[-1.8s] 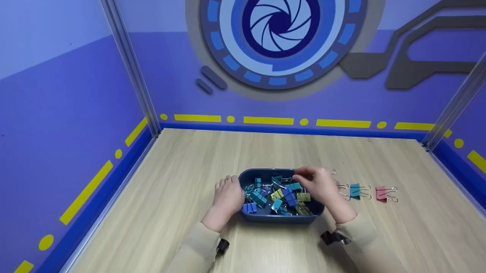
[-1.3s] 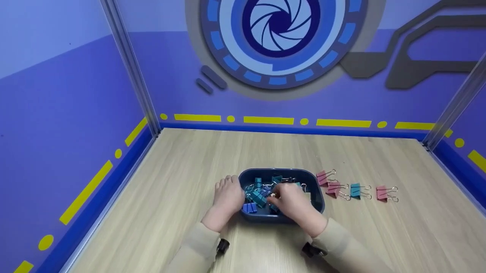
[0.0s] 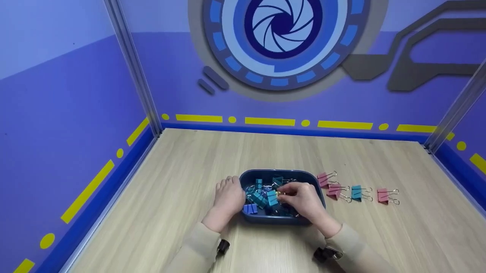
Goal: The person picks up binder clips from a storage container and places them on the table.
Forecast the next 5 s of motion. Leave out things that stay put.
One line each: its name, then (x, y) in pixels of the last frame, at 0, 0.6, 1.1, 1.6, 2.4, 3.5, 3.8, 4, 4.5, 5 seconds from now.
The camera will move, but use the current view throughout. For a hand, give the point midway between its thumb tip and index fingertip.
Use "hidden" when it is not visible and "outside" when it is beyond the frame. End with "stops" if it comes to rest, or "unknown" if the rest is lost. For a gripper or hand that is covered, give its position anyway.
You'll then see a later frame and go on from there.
teal binder clip: (273, 198) (279, 190) (310, 169) (342, 161) (340, 179) stops
right hand: (280, 196) (288, 189) (319, 170) (352, 162) (347, 178) (345, 168) (337, 166) (329, 166) (301, 181) (271, 194)

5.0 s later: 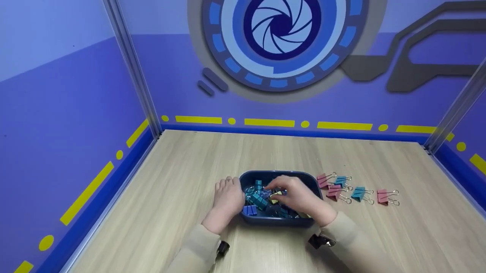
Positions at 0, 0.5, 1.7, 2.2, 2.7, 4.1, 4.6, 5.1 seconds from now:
teal binder clip: (259, 201) (259, 201) (262, 200) (266, 191) (289, 170) (356, 176) stops
right hand: (271, 195) (264, 200) (267, 198) (274, 190) (297, 170) (364, 177) (363, 181) (363, 171)

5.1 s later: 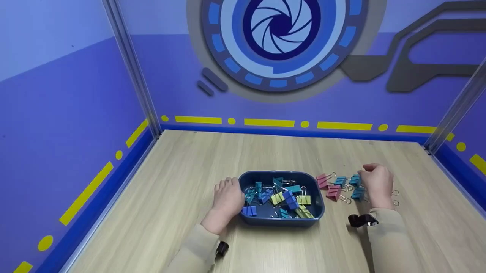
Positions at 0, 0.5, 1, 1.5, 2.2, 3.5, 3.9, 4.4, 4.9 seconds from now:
teal binder clip: (250, 195) (250, 195) (250, 195) (250, 195) (248, 196) (249, 189) (257, 179) (276, 173) (309, 169)
right hand: (363, 171) (348, 159) (304, 166) (266, 185) (255, 197) (257, 189) (265, 180) (284, 175) (318, 171)

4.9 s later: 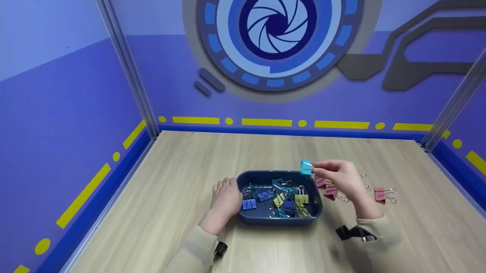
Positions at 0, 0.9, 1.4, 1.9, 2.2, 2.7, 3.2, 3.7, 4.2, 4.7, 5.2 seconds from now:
teal binder clip: (306, 168) (376, 170) (375, 178) stops
right hand: (316, 169) (384, 173) (384, 180) (384, 179) (382, 178) (369, 167) (328, 175) (303, 192) (305, 194) (303, 197) (300, 197)

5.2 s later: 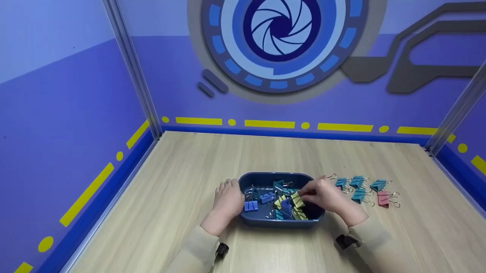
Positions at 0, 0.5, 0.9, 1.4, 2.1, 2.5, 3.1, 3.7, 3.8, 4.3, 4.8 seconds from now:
yellow binder clip: (298, 199) (296, 195) (305, 188) (335, 186) (331, 206) stops
right hand: (302, 199) (304, 195) (314, 188) (342, 188) (335, 206) (341, 208) (342, 203) (303, 207) (298, 210) (298, 212) (296, 203)

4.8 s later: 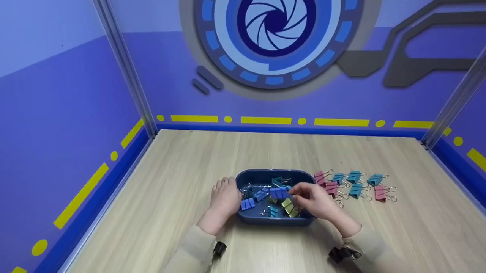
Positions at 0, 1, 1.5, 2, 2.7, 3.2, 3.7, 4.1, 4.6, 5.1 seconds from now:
yellow binder clip: (290, 207) (290, 209) (288, 206) (289, 201) (308, 186) (350, 183) (357, 203) stops
right hand: (294, 200) (300, 209) (295, 205) (297, 200) (317, 187) (357, 184) (364, 202) (364, 204) (365, 200) (350, 183)

